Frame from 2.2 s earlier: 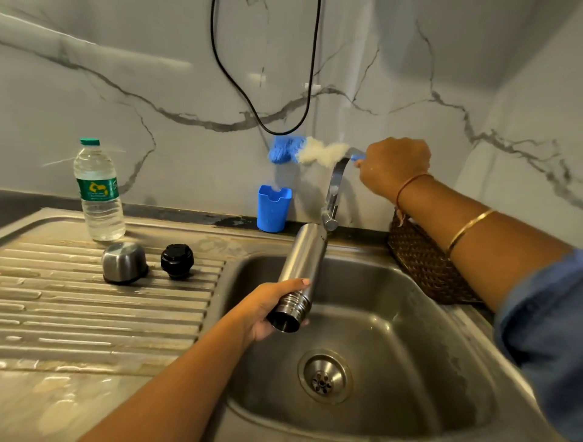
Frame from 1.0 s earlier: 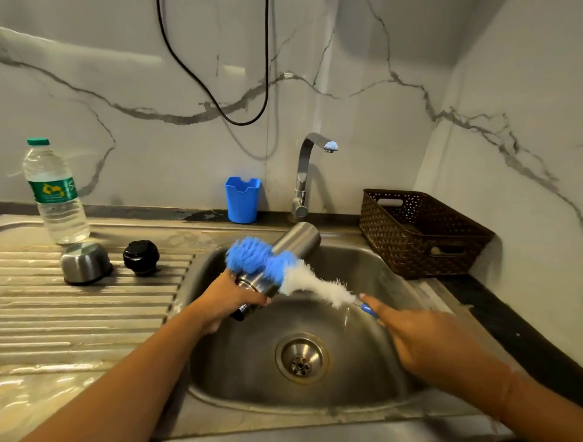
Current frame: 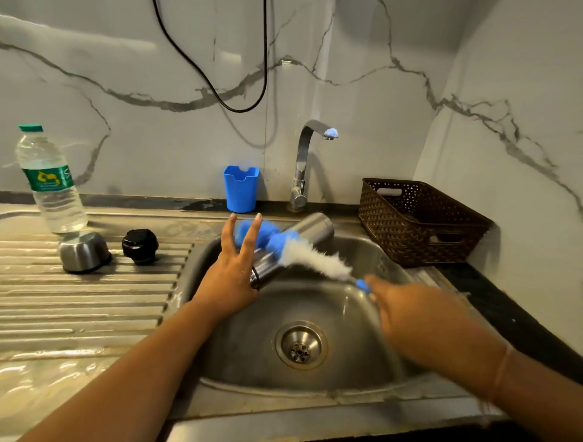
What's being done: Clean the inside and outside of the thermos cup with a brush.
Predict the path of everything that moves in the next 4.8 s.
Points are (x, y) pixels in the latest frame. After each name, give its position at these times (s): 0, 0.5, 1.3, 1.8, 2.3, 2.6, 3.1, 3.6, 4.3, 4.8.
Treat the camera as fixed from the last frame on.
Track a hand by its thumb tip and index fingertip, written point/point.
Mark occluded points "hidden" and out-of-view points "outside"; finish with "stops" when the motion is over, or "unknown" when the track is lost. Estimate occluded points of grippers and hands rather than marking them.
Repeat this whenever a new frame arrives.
stainless steel thermos bottle: (281, 252) (279, 247) (264, 231) (266, 242) (271, 241) (269, 247) (265, 240) (273, 241) (249, 229) (250, 231)
blue and white bottle brush: (318, 261) (325, 241) (292, 254) (307, 241) (332, 225) (303, 262) (318, 238) (328, 227) (289, 229) (293, 234)
left hand: (257, 287)/(257, 214) (246, 288)/(265, 217) (272, 271)/(249, 252) (252, 252)/(265, 250) (272, 272)/(251, 237) (267, 286)/(239, 232) (253, 281)/(251, 226) (260, 283)/(255, 214) (245, 240)/(226, 233) (233, 234)/(217, 231)
right hand: (372, 290)/(355, 264) (374, 266)/(363, 247) (347, 280)/(330, 245) (361, 259)/(345, 230) (378, 249)/(366, 225) (356, 291)/(338, 259) (366, 260)/(356, 244) (369, 250)/(366, 250) (334, 255)/(335, 266) (336, 259)/(338, 271)

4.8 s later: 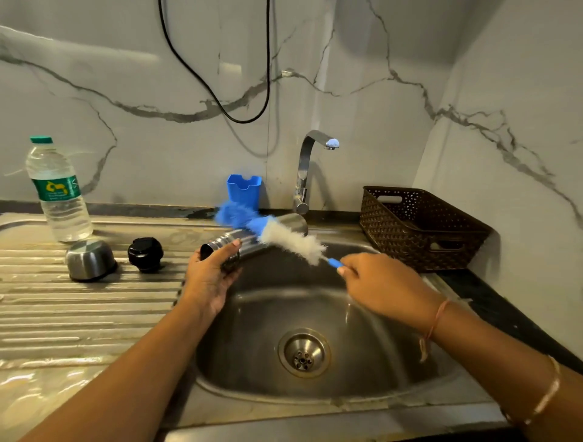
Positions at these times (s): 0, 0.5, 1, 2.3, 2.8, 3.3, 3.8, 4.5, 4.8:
stainless steel thermos bottle: (253, 239) (257, 247) (264, 256) (305, 261) (308, 267) (280, 259) (256, 241) (266, 254) (269, 250)
blue and white bottle brush: (296, 242) (324, 243) (330, 251) (334, 187) (334, 180) (283, 233) (314, 235) (322, 239) (304, 239)
left hand: (237, 243)/(221, 239) (236, 240)/(220, 227) (241, 249)/(229, 226) (264, 295)/(273, 273) (272, 297)/(286, 286) (280, 302)/(281, 284) (261, 259)/(258, 259) (265, 261)/(267, 265) (267, 265)/(271, 261)
right hand: (339, 267)/(341, 279) (360, 266)/(365, 280) (366, 273)/(366, 282) (357, 232)/(356, 242) (358, 225)/(355, 234) (334, 263)/(326, 248) (360, 259)/(345, 237) (365, 251)/(353, 235) (352, 247)/(333, 231)

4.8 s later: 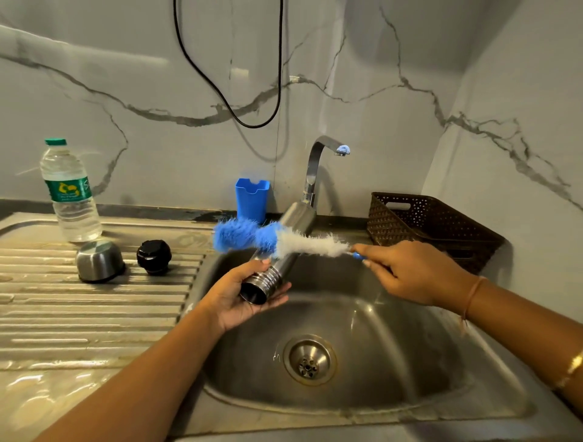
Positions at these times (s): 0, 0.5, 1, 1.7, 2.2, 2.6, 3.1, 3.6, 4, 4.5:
stainless steel thermos bottle: (279, 255) (284, 264) (296, 265) (297, 264) (303, 267) (302, 271) (288, 243) (268, 250) (243, 246) (254, 265)
blue and white bottle brush: (313, 244) (331, 246) (326, 266) (339, 244) (344, 244) (356, 240) (353, 215) (322, 207) (301, 243) (306, 252)
left hand: (277, 270)/(279, 266) (274, 267)/(281, 271) (291, 306)/(273, 245) (268, 289)/(281, 233) (259, 287)/(280, 234) (257, 287)/(272, 230) (292, 294)/(277, 274) (299, 311)/(296, 278) (283, 275)/(266, 261) (274, 264)/(255, 260)
right hand: (363, 254)/(343, 237) (380, 250)/(360, 239) (373, 280)/(364, 278) (379, 259)/(382, 265) (377, 255)/(387, 261) (390, 235)/(404, 248) (385, 238)/(390, 256) (358, 233)/(352, 243) (337, 267)/(333, 273) (341, 276)/(334, 279)

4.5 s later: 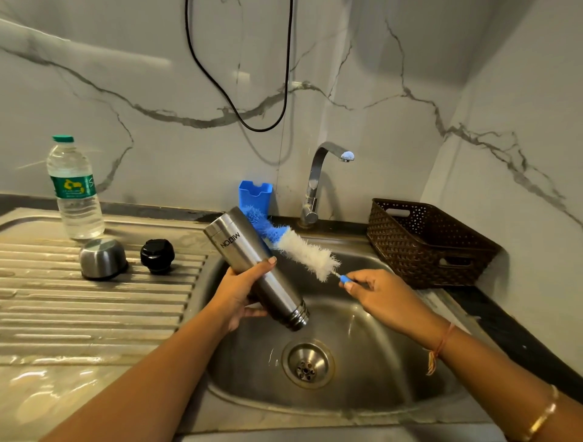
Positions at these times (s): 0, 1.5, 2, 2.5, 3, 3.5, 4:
stainless steel thermos bottle: (257, 267) (251, 275) (254, 281) (268, 274) (229, 244) (93, 212) outside
blue and white bottle brush: (309, 255) (327, 248) (326, 247) (337, 228) (329, 248) (327, 247) (313, 249)
left hand: (277, 266)/(258, 261) (275, 285)/(246, 262) (278, 290)/(250, 265) (287, 289)/(259, 256) (251, 240)/(211, 228) (123, 219)/(73, 190) (21, 227)/outside
right hand: (343, 280)/(336, 282) (379, 283)/(365, 266) (377, 272)/(362, 253) (373, 249)/(371, 254) (358, 276)/(358, 286) (353, 277)/(354, 289) (341, 281)/(344, 292)

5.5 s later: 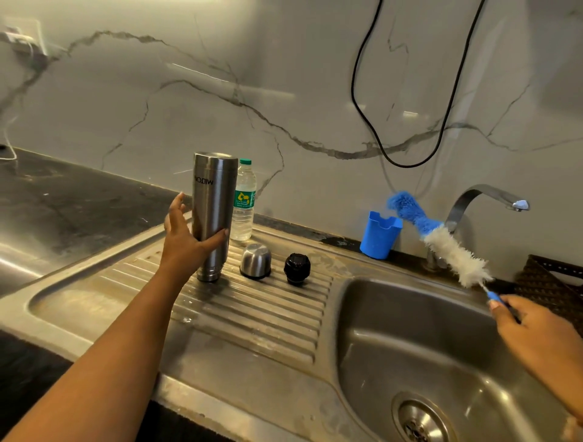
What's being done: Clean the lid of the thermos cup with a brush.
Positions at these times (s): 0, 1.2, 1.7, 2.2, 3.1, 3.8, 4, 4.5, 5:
stainless steel thermos bottle: (212, 214) (217, 227) stops
blue and white bottle brush: (457, 258) (415, 202) (464, 166) (463, 225) (467, 320) (438, 318) (436, 327) (439, 318) (441, 313)
black thermos stopper lid: (297, 268) (297, 268) (300, 267) (298, 269) (396, 283) (367, 280) (365, 287) (368, 272) (378, 277)
left hand: (225, 232)/(185, 192) (311, 274)/(304, 238) (299, 275)/(300, 246) (305, 278)/(298, 255) (400, 276)/(405, 283) (369, 267)/(372, 278) (363, 271)/(369, 278) (363, 257)/(364, 269) (375, 260)/(388, 270)
right hand: (490, 303)/(490, 314) (451, 182)/(456, 190) (523, 155)/(530, 166) (512, 239)/(512, 248) (522, 377)/(509, 344) (481, 366)/(465, 330) (477, 378)/(459, 343) (475, 360)/(464, 336) (478, 360)/(467, 336)

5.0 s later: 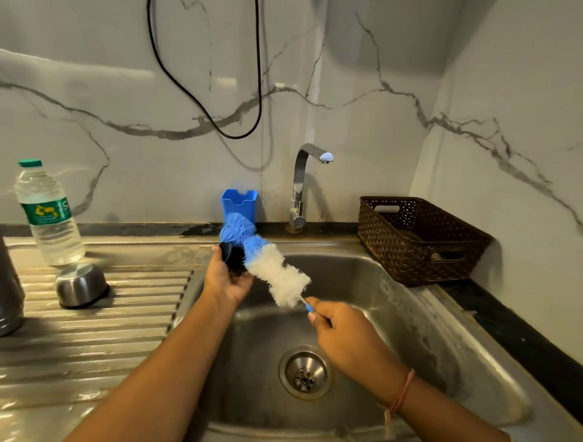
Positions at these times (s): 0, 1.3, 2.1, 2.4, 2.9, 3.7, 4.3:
blue and white bottle brush: (279, 275) (266, 305) (276, 291) (289, 264) (290, 284) (305, 274) (305, 279)
black thermos stopper lid: (233, 256) (201, 254) (217, 255) (246, 251) (232, 258) (238, 263) (238, 258)
left hand: (224, 241)/(243, 247) (198, 239)/(213, 250) (211, 240)/(220, 248) (244, 245)/(252, 251) (231, 245)/(243, 253) (214, 242)/(252, 245) (217, 235)/(242, 240)
right hand: (309, 307)/(304, 288) (300, 334)/(293, 311) (304, 326)/(298, 303) (315, 296)/(310, 277) (321, 317)/(315, 293) (351, 303)/(336, 274) (344, 313)/(335, 290)

